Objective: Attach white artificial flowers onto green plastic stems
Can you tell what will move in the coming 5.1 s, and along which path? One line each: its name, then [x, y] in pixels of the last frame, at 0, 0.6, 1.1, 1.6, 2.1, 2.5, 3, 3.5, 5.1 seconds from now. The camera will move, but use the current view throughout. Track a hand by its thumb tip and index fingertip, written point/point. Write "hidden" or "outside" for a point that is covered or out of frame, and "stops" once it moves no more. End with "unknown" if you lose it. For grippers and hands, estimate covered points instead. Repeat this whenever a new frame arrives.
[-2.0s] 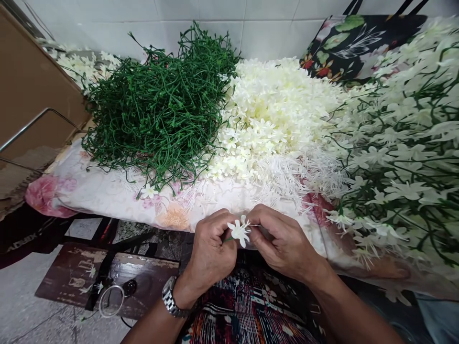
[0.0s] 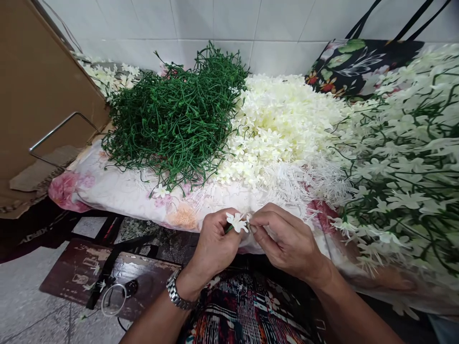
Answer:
green stem with white flower: [236, 224] [235, 233] [236, 230] [229, 224] [233, 221] [233, 220] [236, 218] [220, 228] hidden
left hand: [244, 228]/[239, 236] [246, 231]/[244, 246] [246, 228]/[241, 245] [247, 227]/[244, 239] [241, 219]/[247, 231] [238, 218]/[244, 230] [239, 217]/[245, 228] [235, 218]/[244, 222] [245, 214]/[256, 206]
right hand: [257, 226]/[249, 232] [259, 223]/[254, 230] [257, 221]/[251, 231] [257, 228]/[251, 237] [261, 220]/[252, 226] [257, 217]/[249, 224] [255, 216]/[249, 225] [257, 223]/[253, 227] unknown

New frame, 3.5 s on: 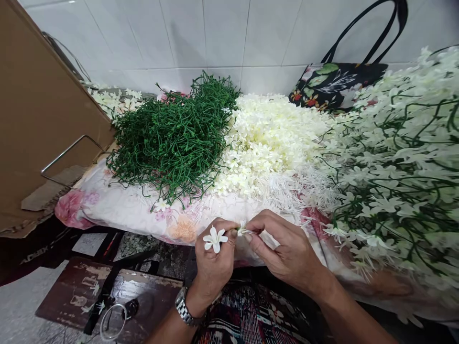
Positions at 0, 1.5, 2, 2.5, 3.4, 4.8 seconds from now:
left hand: [232, 228]/[241, 231] [242, 224]/[252, 215] [269, 186]/[270, 194] [254, 197]/[260, 208] [228, 183]/[232, 189] [240, 207]/[240, 213]

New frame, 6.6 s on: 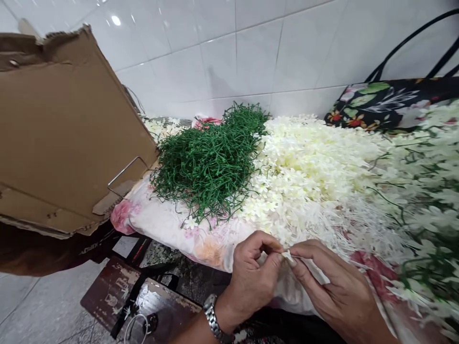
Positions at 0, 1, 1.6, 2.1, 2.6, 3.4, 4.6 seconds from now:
white artificial flower: [288, 256] [284, 250] [288, 251] [286, 252] [297, 260] [289, 271] [283, 269]
green plastic stem: hidden hidden [255, 262] [255, 259] [264, 251] [281, 269] [277, 266]
left hand: [279, 253]/[283, 256] [198, 209]/[205, 210] [236, 261]/[252, 256] [235, 229]/[241, 240] [258, 253]/[267, 262] [271, 265]/[286, 277] [268, 263]/[281, 279]
right hand: [295, 257]/[289, 258] [292, 256]/[287, 255] [295, 253]/[292, 255] [296, 255]/[290, 256] [303, 258]/[300, 262] [302, 270]/[292, 279] [289, 266]/[283, 274]

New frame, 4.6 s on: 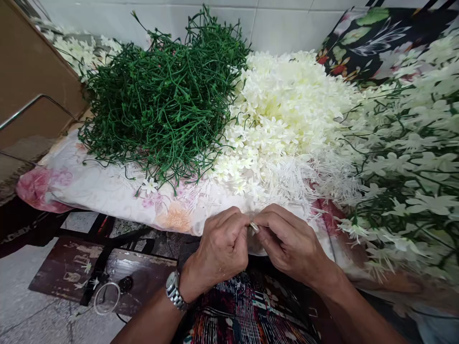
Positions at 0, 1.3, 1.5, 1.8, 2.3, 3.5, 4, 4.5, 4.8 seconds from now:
white artificial flower: [254, 227] [253, 227] [254, 226] [243, 223] [226, 217] [206, 222] [183, 224] [190, 222] [188, 218]
green plastic stem: [248, 226] hidden hidden hidden hidden [219, 226] [205, 223] stops
white artificial flower: hidden hidden hidden hidden hidden [253, 231] [236, 216] [239, 216] [243, 218]
left hand: [239, 224]/[252, 236] [243, 223]/[255, 234] [241, 222]/[250, 234] [228, 209]/[230, 212] [257, 240]/[248, 240] [249, 219]/[248, 224] [238, 213]/[230, 216] [238, 212]/[231, 214] [242, 211]/[232, 213]
right hand: [261, 224]/[254, 232] [263, 222]/[257, 230] [264, 224]/[258, 228] [244, 270]/[240, 244] [266, 253]/[247, 247] [268, 240]/[256, 239] [298, 215]/[285, 219] [297, 219]/[280, 215] [295, 224]/[287, 230]

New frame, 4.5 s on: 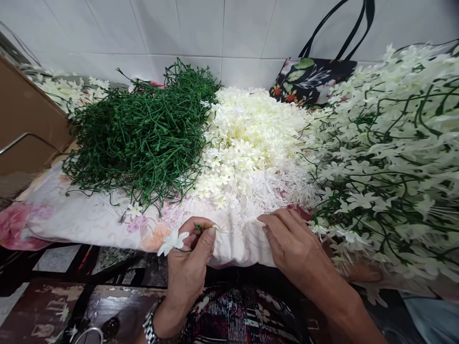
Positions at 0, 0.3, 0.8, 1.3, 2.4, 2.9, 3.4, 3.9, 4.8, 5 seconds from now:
white artificial flower: [173, 242] [170, 238] [194, 225] [195, 225] hidden [198, 235] [190, 245] [194, 255] [222, 248] [225, 249]
green plastic stem: [191, 238] [188, 239] [205, 233] [206, 233] [205, 238] [210, 242] [210, 247] [220, 238] [234, 239] [234, 239]
white artificial flower: [218, 230] [220, 232] [231, 229] [232, 229] [233, 236] [236, 240] [235, 241] [241, 239] [240, 234] [239, 234]
left hand: [216, 226]/[211, 230] [218, 225]/[211, 228] [235, 222]/[224, 233] [234, 223]/[226, 231] [236, 233]/[229, 238] [241, 235]/[232, 239] [234, 236]/[228, 242] [219, 236]/[230, 238] [228, 240]/[238, 251] [227, 241]/[236, 255]
right hand: [271, 227]/[257, 226] [262, 232]/[256, 238] [244, 224]/[240, 227] [242, 225]/[237, 228] [242, 236]/[237, 242] [245, 238]/[238, 245] [234, 250]/[229, 231] [244, 239]/[242, 241] [244, 234]/[241, 240] [244, 233]/[241, 240]

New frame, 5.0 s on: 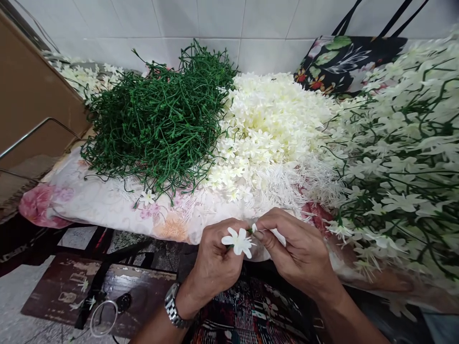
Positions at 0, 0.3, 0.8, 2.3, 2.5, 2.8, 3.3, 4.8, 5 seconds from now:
white artificial flower: [238, 242] [238, 241] [226, 236] hidden hidden hidden hidden hidden hidden
left hand: [240, 234]/[250, 249] [240, 234]/[248, 254] [243, 235]/[246, 246] [199, 217]/[212, 213] [185, 208]/[197, 207] [205, 211]/[211, 222] [233, 218]/[243, 222] [218, 188]/[229, 193] [219, 189]/[231, 196]
right hand: [259, 228]/[257, 234] [257, 229]/[251, 236] [265, 236]/[259, 232] unknown

